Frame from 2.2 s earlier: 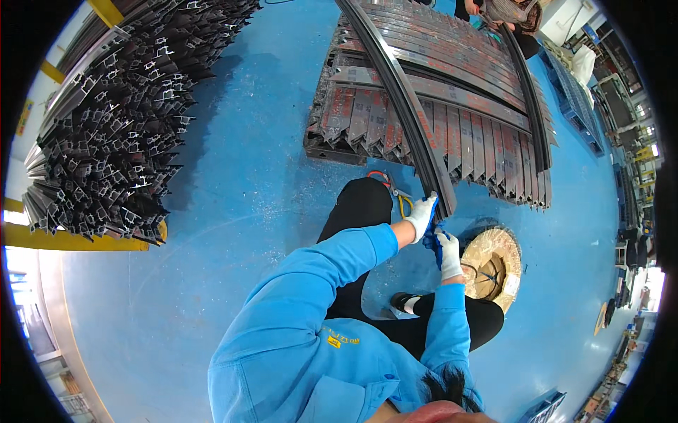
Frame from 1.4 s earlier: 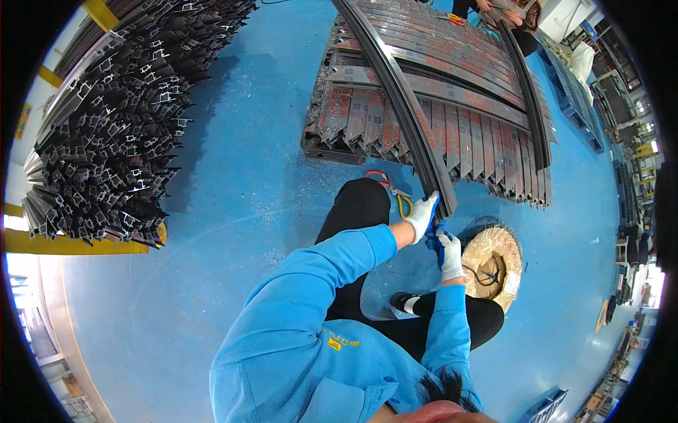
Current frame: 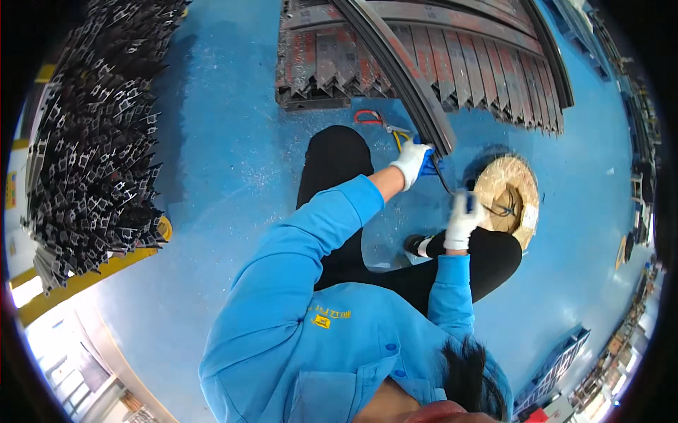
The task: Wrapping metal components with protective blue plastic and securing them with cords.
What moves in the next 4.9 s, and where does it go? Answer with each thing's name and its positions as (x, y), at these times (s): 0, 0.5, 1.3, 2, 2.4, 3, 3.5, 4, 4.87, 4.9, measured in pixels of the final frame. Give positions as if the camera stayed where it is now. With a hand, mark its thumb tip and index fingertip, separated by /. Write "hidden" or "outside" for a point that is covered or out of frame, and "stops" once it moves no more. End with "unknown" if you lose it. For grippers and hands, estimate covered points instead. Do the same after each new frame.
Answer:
long dark metal profile: (386, 48) (386, 64) (387, 59) (386, 50) (388, 48) (395, 49) (392, 42) (396, 45) stops
red and yellow scissors: (383, 125) (383, 125) (400, 157) (416, 191) (388, 181) (410, 222) (448, 227) (448, 216) (445, 212) (445, 211)
black rubber sealing cord: (445, 184) (449, 192) (454, 187) (452, 186) (457, 188) (463, 186) (462, 188) (466, 192) stops
left hand: (427, 143)/(427, 137) (428, 156)/(427, 150) (428, 154)/(432, 152) (424, 137)/(432, 139) (425, 140)/(435, 144) (437, 140)/(449, 148) (439, 138)/(456, 150) (440, 137)/(460, 155) (443, 144)/(457, 155) (443, 144)/(457, 156)
right hand: (455, 195)/(457, 193) (396, 165)/(407, 166) (406, 175)/(421, 170) (426, 209)/(437, 188) (385, 188)/(395, 178) (403, 213)/(400, 219) (443, 224)/(432, 222) (445, 207)/(432, 207) (432, 210)/(432, 207) (432, 211)/(432, 208)

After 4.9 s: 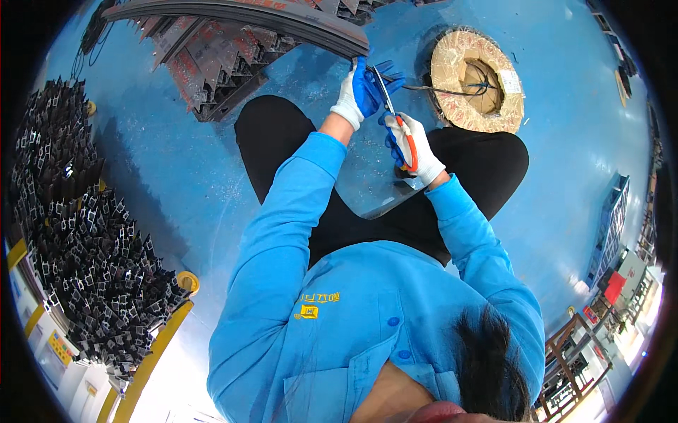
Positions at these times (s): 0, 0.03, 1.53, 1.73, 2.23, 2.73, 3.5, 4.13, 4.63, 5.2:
long dark metal profile: (246, 10) (246, 10) (213, 9) (200, 15) (191, 45) (159, 41) (60, 328) (78, 357) hidden hidden
red and yellow scissors: (396, 122) (397, 121) outside stops
black rubber sealing cord: (415, 88) (416, 88) (421, 22) hidden hidden hidden (347, 26) (330, 30) (349, 40) (403, 47)
left hand: (357, 56)/(381, 57) (358, 56)/(382, 58) (357, 77)/(365, 77) (346, 78)/(358, 77) (227, 40)/(247, 31) (253, 20)/(236, 33) (54, 333)/(59, 335) (86, 365)/(84, 362) (87, 354)/(83, 357) (167, 88)/(150, 71)
right hand: (388, 126)/(387, 123) (389, 127)/(387, 123) (407, 40)/(406, 43) (343, 65)/(350, 43) (360, 114)/(368, 89) (440, 111)/(443, 88) (346, 28)/outside (329, 40)/(317, 24) (365, 47)/(359, 28) (408, 53)/(407, 47)

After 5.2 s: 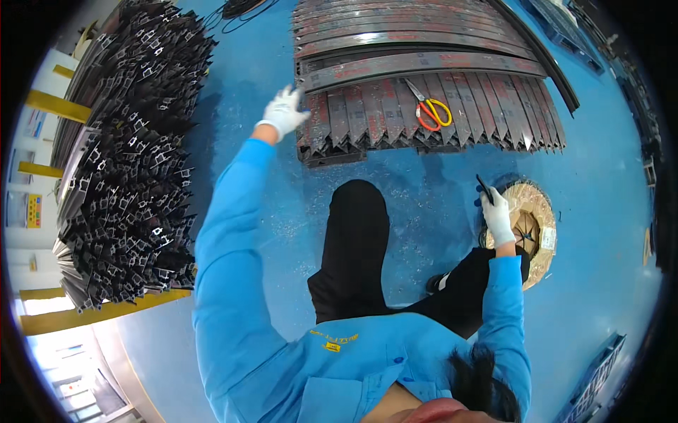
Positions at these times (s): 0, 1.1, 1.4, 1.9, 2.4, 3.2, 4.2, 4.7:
long dark metal profile: (426, 62) (451, 61) (497, 77) (544, 188) (518, 213) (488, 211) (369, 116) (415, 133)
black rubber sealing cord: (485, 189) (490, 198) (485, 193) (490, 174) (499, 169) (492, 185) (446, 138) (457, 219)
left hand: (305, 113)/(300, 88) (317, 62)/(317, 50) (335, 93)/(337, 69) (405, 189)/(399, 175) (408, 235)/(414, 234) (381, 263)/(396, 255) (386, 191)/(400, 187) (426, 189)/(438, 196)
right hand: (487, 196)/(488, 190) (490, 211)/(491, 204) (488, 205)/(489, 202) (483, 172)/(474, 175) (489, 177)/(482, 177) (475, 192)/(477, 196) (438, 147)/(439, 137) (458, 234)/(454, 228)

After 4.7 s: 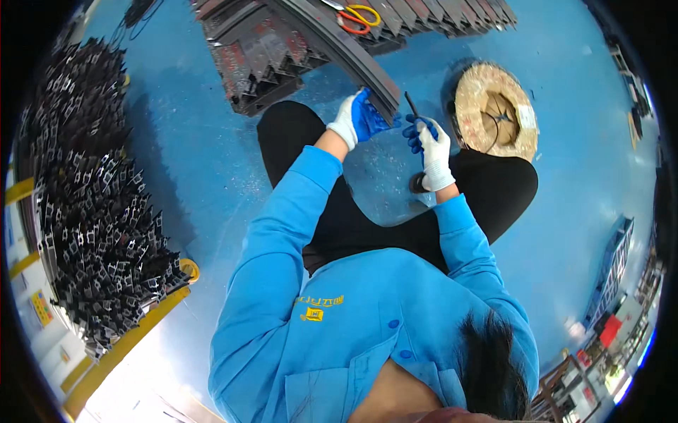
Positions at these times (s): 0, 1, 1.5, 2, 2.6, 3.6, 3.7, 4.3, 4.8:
long dark metal profile: (328, 34) (349, 40) (349, 38) (338, 34) (297, 6) (219, 69) (209, 81) (274, 42) (277, 32)
black rubber sealing cord: (414, 109) (413, 128) (415, 132) (416, 131) (405, 103) (328, 98) (336, 86) (444, 46) (410, 28)
left hand: (369, 91)/(385, 93) (385, 92)/(397, 93) (385, 94)/(394, 91) (371, 80)/(393, 85) (367, 78)/(393, 81) (226, 88)/(211, 63) (224, 111)/(210, 81) (224, 203)/(202, 151) (171, 67)/(149, 55)
right hand: (420, 124)/(414, 121) (418, 142)/(415, 140) (422, 146)/(420, 142) (422, 144)/(420, 142) (392, 104)/(403, 87) (335, 110)/(337, 92) (346, 95)/(346, 80) outside (411, 33)/(422, 18)

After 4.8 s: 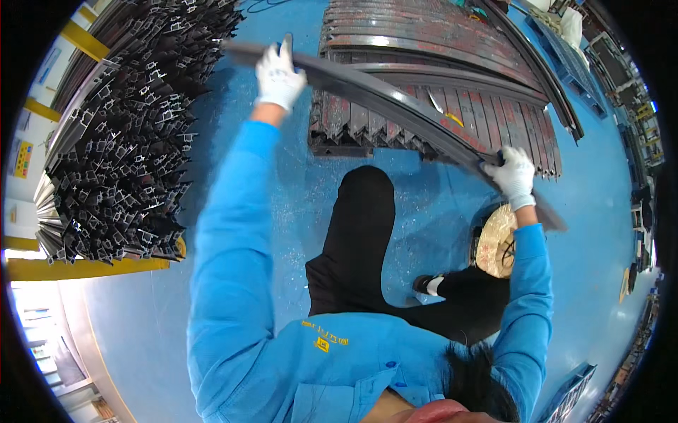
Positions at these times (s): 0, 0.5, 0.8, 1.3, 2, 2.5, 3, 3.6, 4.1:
long dark metal profile: (403, 109) (405, 93) (406, 96) (416, 125) (414, 134) (413, 141) (415, 142) (415, 146) hidden
black rubber sealing cord: (489, 160) (415, 101) (459, 180) (470, 227) (442, 242) (440, 241) (439, 237) (442, 244) (442, 242)
left hand: (300, 70)/(293, 45) (420, 158)/(437, 168) (421, 159)/(433, 162) (422, 173)/(438, 175) unknown
right hand: (488, 164)/(501, 156) (411, 110)/(424, 113) (484, 126)/(471, 128) (474, 242)/(468, 239) (441, 254)/(437, 249) (438, 253)/(436, 250) (437, 244)/(442, 242) (439, 256)/(443, 251) (439, 253)/(445, 248)

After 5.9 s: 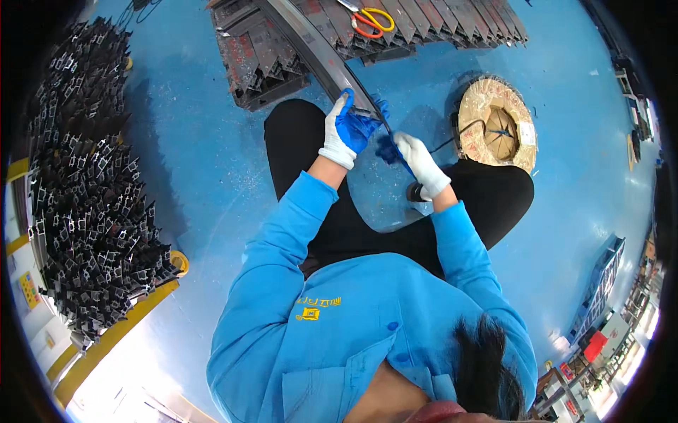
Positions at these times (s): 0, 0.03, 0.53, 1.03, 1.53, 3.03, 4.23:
long dark metal profile: (309, 42) (309, 41) (294, 27) (283, 13) (296, 25) (303, 31) (306, 37)
black rubber sealing cord: (390, 133) (392, 137) (389, 132) (382, 118) (380, 111) stops
left hand: (348, 90)/(359, 86) (347, 90)/(358, 86) (340, 88)/(359, 82) (341, 89)/(360, 83) (338, 86)/(360, 82) (333, 83)/(358, 77) (333, 80)/(360, 76)
right hand: (392, 132)/(387, 135) (393, 137)/(388, 140) (394, 134)/(389, 138) (388, 124)/(383, 130) (383, 120)/(381, 124) (386, 123)/(381, 126) (387, 116)/(382, 123)

